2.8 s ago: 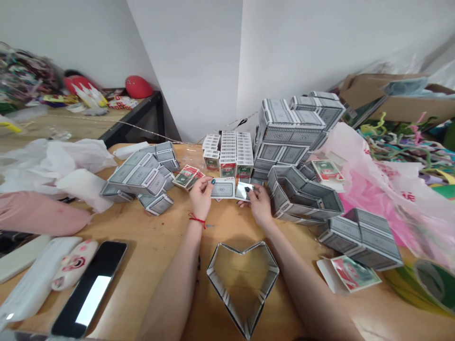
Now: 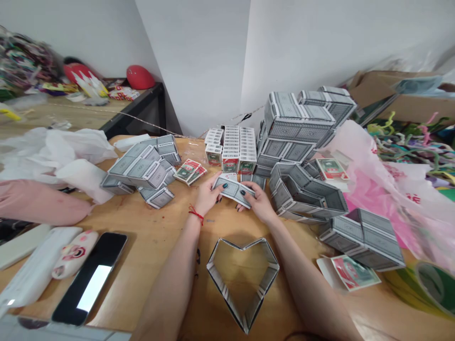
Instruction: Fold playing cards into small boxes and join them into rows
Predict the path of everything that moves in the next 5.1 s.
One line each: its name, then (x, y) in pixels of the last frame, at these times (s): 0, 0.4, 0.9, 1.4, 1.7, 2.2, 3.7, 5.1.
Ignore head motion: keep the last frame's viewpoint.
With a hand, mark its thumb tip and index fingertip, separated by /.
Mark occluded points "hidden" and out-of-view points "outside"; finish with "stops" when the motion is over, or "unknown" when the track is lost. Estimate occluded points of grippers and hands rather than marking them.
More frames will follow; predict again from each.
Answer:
left hand: (226, 186)/(223, 172) (226, 186)/(223, 172) (227, 186)/(224, 172) (227, 186)/(224, 172) (224, 184)/(222, 177) (228, 187)/(227, 184) (231, 191)/(234, 188) (236, 188)/(231, 194)
right hand: (243, 192)/(242, 185) (244, 192)/(242, 185) (243, 192)/(242, 187) (237, 201)/(242, 185) (236, 202)/(240, 185) (234, 206)/(237, 189) (233, 206)/(236, 190) (241, 193)/(240, 192)

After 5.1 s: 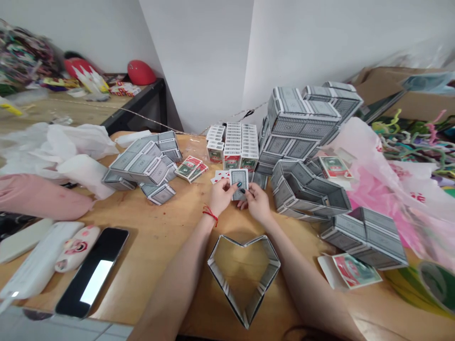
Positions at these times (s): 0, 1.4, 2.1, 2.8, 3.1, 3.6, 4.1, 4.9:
grey-backed folded card strip: (240, 184) (228, 183) (228, 188) (222, 201) (221, 203) (225, 194) (234, 190) (234, 190)
folded grey-backed card piece: (259, 180) (250, 185) (247, 186) (242, 199) (242, 202) (242, 198) (244, 194) (243, 194)
left hand: (238, 185)/(232, 191) (222, 178)/(224, 173) (224, 181)/(227, 178) (226, 190)/(228, 190) (226, 191)/(227, 192) (219, 179)/(222, 183) (233, 183)/(230, 188) (229, 181)/(227, 188)
right hand: (243, 190)/(242, 189) (245, 190)/(253, 175) (244, 193)/(247, 177) (236, 209)/(235, 190) (235, 213)/(235, 194) (236, 207)/(237, 189) (236, 202)/(241, 185) (235, 201)/(239, 185)

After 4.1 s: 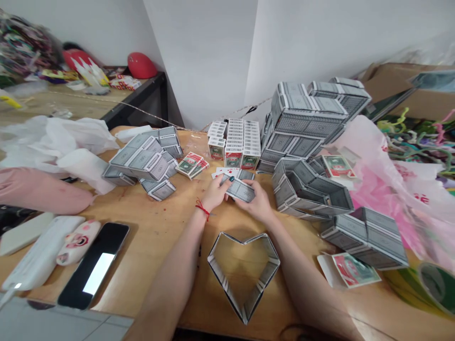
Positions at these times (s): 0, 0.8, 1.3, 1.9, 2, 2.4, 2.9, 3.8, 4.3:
grey-backed folded card strip: (235, 188) (235, 187) (219, 170) (210, 177) (209, 178) (205, 180) (206, 181) (210, 178) (211, 178)
red-pip playing card: (227, 172) (227, 172) (227, 172) (227, 172) (227, 172) (222, 176) (225, 177) (232, 195) (232, 195)
left hand: (234, 181)/(231, 186) (230, 179)/(228, 186) (221, 174)/(220, 171) (213, 169)/(209, 163) (213, 170)/(208, 163) (207, 170)/(212, 161) (208, 169)/(208, 161) (202, 169)/(199, 164) (202, 170)/(201, 162)
right hand: (237, 200)/(242, 183) (236, 199)/(240, 182) (243, 191)/(245, 175) (243, 189)/(238, 177) (236, 188)/(229, 176) (230, 182)/(228, 175) (233, 178)/(233, 172) (239, 198)/(235, 195) (237, 197)/(233, 193)

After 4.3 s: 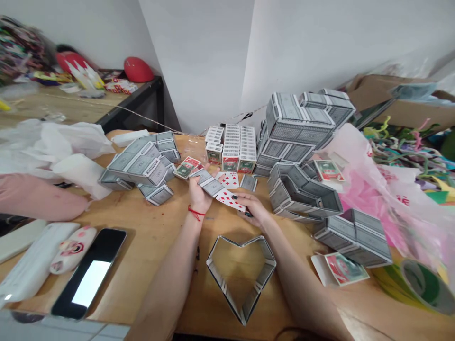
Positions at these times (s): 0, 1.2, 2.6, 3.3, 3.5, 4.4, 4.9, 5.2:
grey-backed folded card strip: (209, 183) (213, 187) (225, 184) (226, 184) (228, 184) (228, 182) (231, 183) (231, 184)
red-pip playing card: (230, 200) (227, 202) (236, 189) (236, 189) (237, 189) (234, 183) stops
left hand: (200, 174)/(199, 167) (203, 176)/(205, 175) (224, 182)/(210, 173) (224, 180)/(213, 174) (224, 180)/(215, 175) (231, 183)/(217, 175) (233, 185)/(222, 178) (232, 185)/(221, 177)
right hand: (234, 201)/(230, 197) (230, 198)/(232, 201) (244, 188)/(240, 189) (241, 191)/(243, 189) (242, 191)/(244, 190) (242, 189)/(243, 178) (243, 188)/(239, 182) (243, 188)/(240, 186)

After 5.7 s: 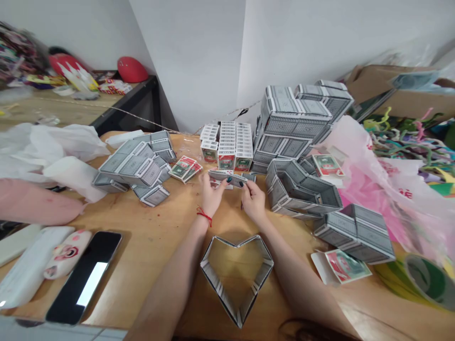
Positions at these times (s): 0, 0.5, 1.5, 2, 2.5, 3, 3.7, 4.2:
grey-backed folded card strip: (227, 178) (226, 173) (235, 174) (238, 177) (240, 175) (242, 173) (211, 174) (210, 172)
folded grey-backed card piece: (250, 177) (250, 177) (250, 177) (250, 177) (250, 177) (250, 177) (245, 182) (240, 184)
left hand: (228, 181)/(217, 171) (225, 181)/(229, 178) (229, 188)/(230, 182) (224, 189)/(226, 178) (230, 189)/(230, 184) (229, 190)/(230, 181) (204, 172)/(214, 169) (200, 172)/(215, 172)
right hand: (244, 186)/(239, 186) (240, 188)/(235, 181) (236, 188)/(235, 191) (240, 191)/(237, 193) (239, 191)/(238, 192) (241, 189)/(239, 192) (244, 188)/(245, 179) (240, 191)/(247, 176)

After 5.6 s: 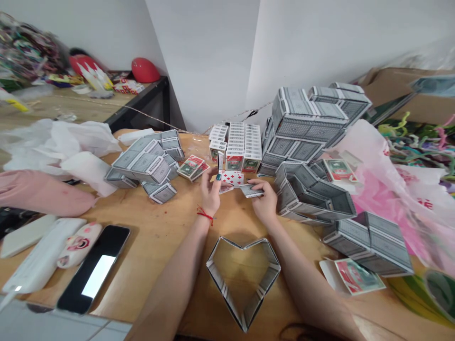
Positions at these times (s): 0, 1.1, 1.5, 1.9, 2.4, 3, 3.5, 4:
grey-backed folded card strip: (220, 172) (224, 175) (228, 176) (232, 176) (237, 175) (239, 180) stops
left hand: (221, 178)/(218, 170) (223, 181)/(222, 171) (228, 184)/(226, 172) (230, 185)/(228, 172) (234, 188)/(230, 174) (237, 191)/(233, 175) (236, 189)/(234, 175) (240, 193)/(236, 176)
right hand: (253, 193)/(255, 191) (246, 193)/(243, 191) (243, 194)/(245, 190) (243, 194)/(245, 191) (242, 196)/(245, 193) stops

